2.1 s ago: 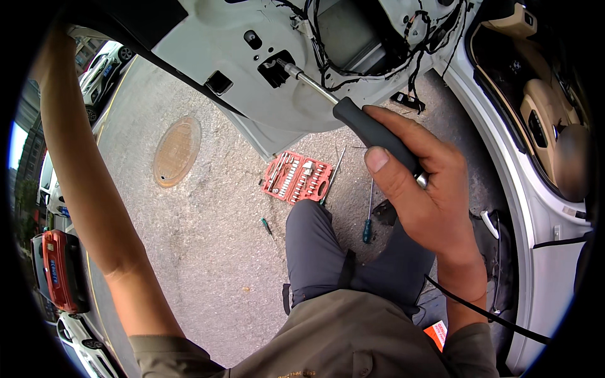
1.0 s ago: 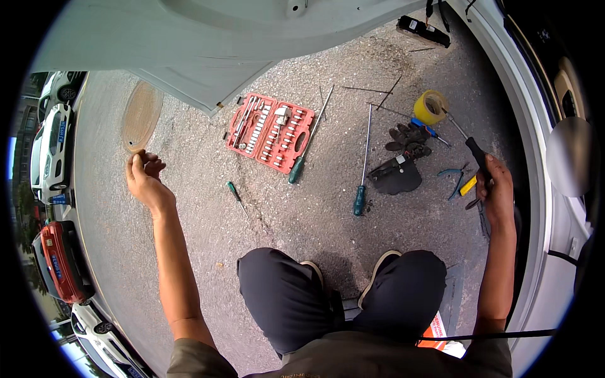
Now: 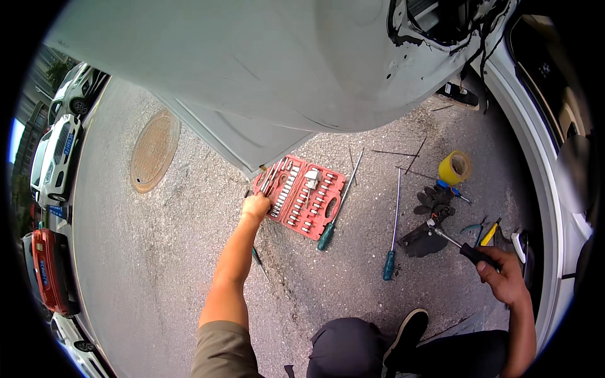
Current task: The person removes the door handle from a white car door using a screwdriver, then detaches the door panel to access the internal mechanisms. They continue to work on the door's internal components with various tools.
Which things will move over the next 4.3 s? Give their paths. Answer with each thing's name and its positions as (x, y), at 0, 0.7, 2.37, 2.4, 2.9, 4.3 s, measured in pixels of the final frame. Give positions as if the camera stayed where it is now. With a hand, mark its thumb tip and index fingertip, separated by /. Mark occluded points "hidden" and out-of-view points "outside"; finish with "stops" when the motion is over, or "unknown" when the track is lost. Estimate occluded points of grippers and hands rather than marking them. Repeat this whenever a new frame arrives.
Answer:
black-handled socket screwdriver: (466, 250) (459, 239) (367, 242) (369, 243) hidden hidden
silver ratchet wrench: (271, 184) (268, 185) (558, 293) (560, 294) hidden hidden
left hand: (263, 203)/(260, 203) (261, 200)/(262, 197) (250, 165)/(276, 174) (251, 165)/(278, 173) unknown
right hand: (480, 267)/(478, 256) (471, 259)/(469, 247) (390, 276)/(406, 243) (391, 277)/(408, 245) unknown

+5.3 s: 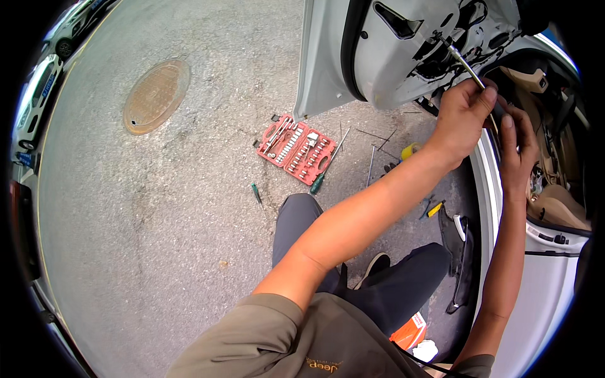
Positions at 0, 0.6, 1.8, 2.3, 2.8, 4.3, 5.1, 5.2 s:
black-handled socket screwdriver: (482, 88) (480, 99) (466, 104) (461, 103) (467, 97) (462, 99) (466, 95) (466, 95)
left hand: (492, 89)/(497, 93) (489, 94)/(489, 99) (476, 91)/(473, 96) (467, 92)/(463, 89) (470, 86)/(467, 88) (441, 55)/(444, 62) (438, 47)/(442, 59) (440, 51)/(432, 63)
right hand: (505, 116)/(504, 108) (507, 117)/(496, 119) (487, 114)/(475, 137) (496, 111)/(481, 131) (488, 115)/(474, 131) (472, 141)/(472, 119) (480, 139)/(484, 116) (487, 136)/(488, 120)

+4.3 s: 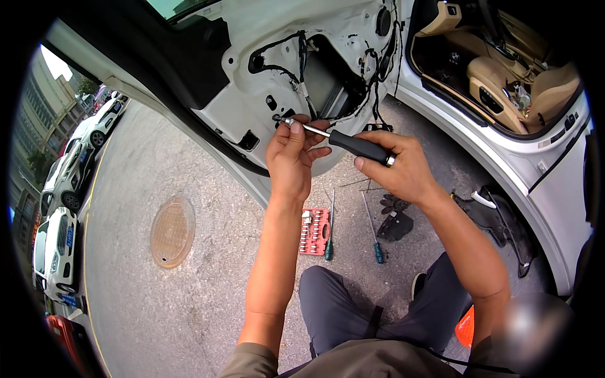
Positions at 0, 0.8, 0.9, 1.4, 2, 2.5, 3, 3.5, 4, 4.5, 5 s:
left hand: (295, 123)/(308, 120) (285, 122)/(299, 124) (291, 121)/(299, 130) (362, 130)/(350, 129) (371, 136)/(362, 139) (369, 141)/(365, 137) (373, 135)/(368, 123) (373, 142)/(369, 129) (362, 147)/(360, 139) (353, 158)/(349, 149) (356, 158)/(349, 148)
right hand: (362, 164)/(358, 143) (349, 167)/(351, 139) (357, 157)/(360, 137) (364, 128)/(374, 137) (365, 144)/(374, 140) (364, 147)/(375, 139) (372, 128)/(377, 131) (382, 114)/(379, 124) (385, 119)/(375, 137) (381, 121)/(373, 140) (380, 122)/(374, 145)

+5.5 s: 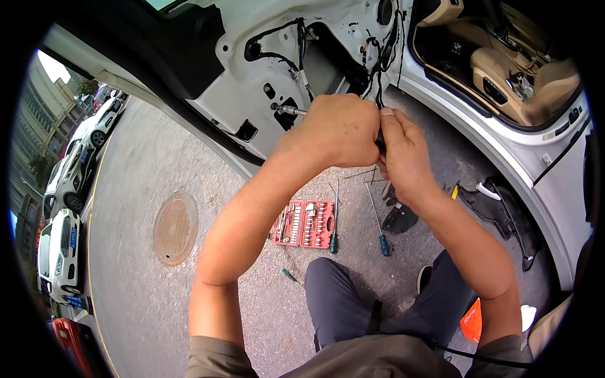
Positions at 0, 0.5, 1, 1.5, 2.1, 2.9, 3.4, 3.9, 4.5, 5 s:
black-handled socket screwdriver: (331, 123) (328, 126) (332, 129) (328, 129) (330, 123) (337, 115) (337, 110) (336, 114) (331, 124) (333, 123)
silver ratchet wrench: hidden hidden hidden hidden (422, 100) (391, 184) (396, 174) (391, 181) hidden hidden
left hand: (369, 138)/(358, 131) (368, 139)/(358, 135) (366, 143)/(357, 134) (364, 141)/(362, 126) (370, 131)/(362, 113) (368, 124)/(373, 107) (370, 116)/(371, 104) (363, 119)/(367, 103) (363, 124)/(356, 121) (368, 123)/(352, 120)
right hand: (379, 112)/(378, 128) (376, 119)/(377, 131) (375, 121)/(380, 133) (366, 138)/(373, 137) (355, 150)/(366, 134) (386, 106)/(381, 126) (389, 89)/(383, 107) (383, 95)/(374, 118) (368, 117)/(375, 120) (360, 147)/(365, 116)

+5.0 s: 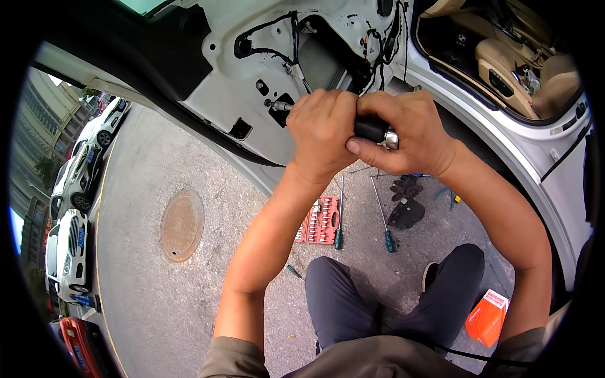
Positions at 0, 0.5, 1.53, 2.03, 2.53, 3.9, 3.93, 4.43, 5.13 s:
black-handled socket screwdriver: (328, 119) (330, 117) (327, 117) (327, 117) (327, 121) (327, 124) (327, 125) (404, 145) (397, 264)
silver ratchet wrench: hidden hidden hidden (413, 86) (376, 91) hidden hidden hidden (442, 324)
left hand: (365, 118)/(347, 115) (360, 119)/(351, 115) (360, 126)/(351, 121) (368, 109)/(361, 104) (373, 124)/(361, 119) (355, 135)/(346, 130) (358, 134)/(349, 128) (409, 203)/(396, 182) (385, 297)/(401, 305)
right hand: (356, 143)/(361, 111) (364, 104)/(374, 119) (376, 104)/(378, 124) (356, 123)/(369, 117) (376, 102)/(382, 118) (366, 123)/(377, 133) (365, 128)/(376, 132) (428, 172)/(427, 149) (441, 343)/(440, 295)

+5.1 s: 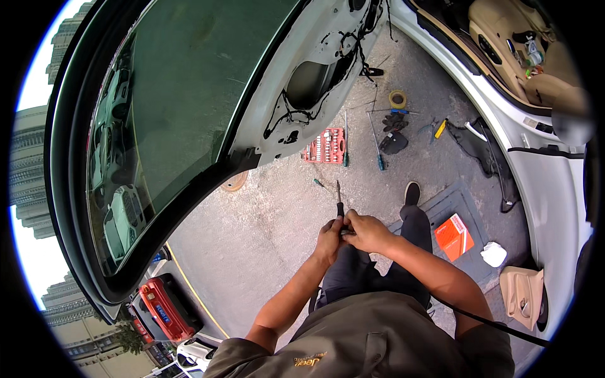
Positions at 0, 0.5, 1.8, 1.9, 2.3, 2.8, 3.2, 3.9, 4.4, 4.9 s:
black-handled socket screwdriver: (340, 206) (281, 203) (277, 183) stops
silver ratchet wrench: (348, 232) (292, 235) (280, 223) (280, 222) (278, 223) (277, 216) (281, 215) (276, 217) (288, 214) (278, 214)
left hand: (338, 217)/(347, 219) (283, 208)/(289, 211) (267, 190)/(275, 193) (268, 189)/(275, 192) (268, 189)/(276, 193) (267, 187)/(277, 190) (270, 187)/(277, 193) (271, 186)/(280, 191) (277, 187)/(281, 186) (276, 186)/(279, 192)
right hand: (345, 238)/(351, 222) (285, 244)/(295, 237) (278, 166)/(283, 170) (279, 165)/(284, 170) (278, 166)/(284, 171) (268, 221)/(280, 221) (276, 220)/(284, 216) (271, 222)/(279, 220) (283, 217)/(290, 215) (274, 219)/(283, 219)

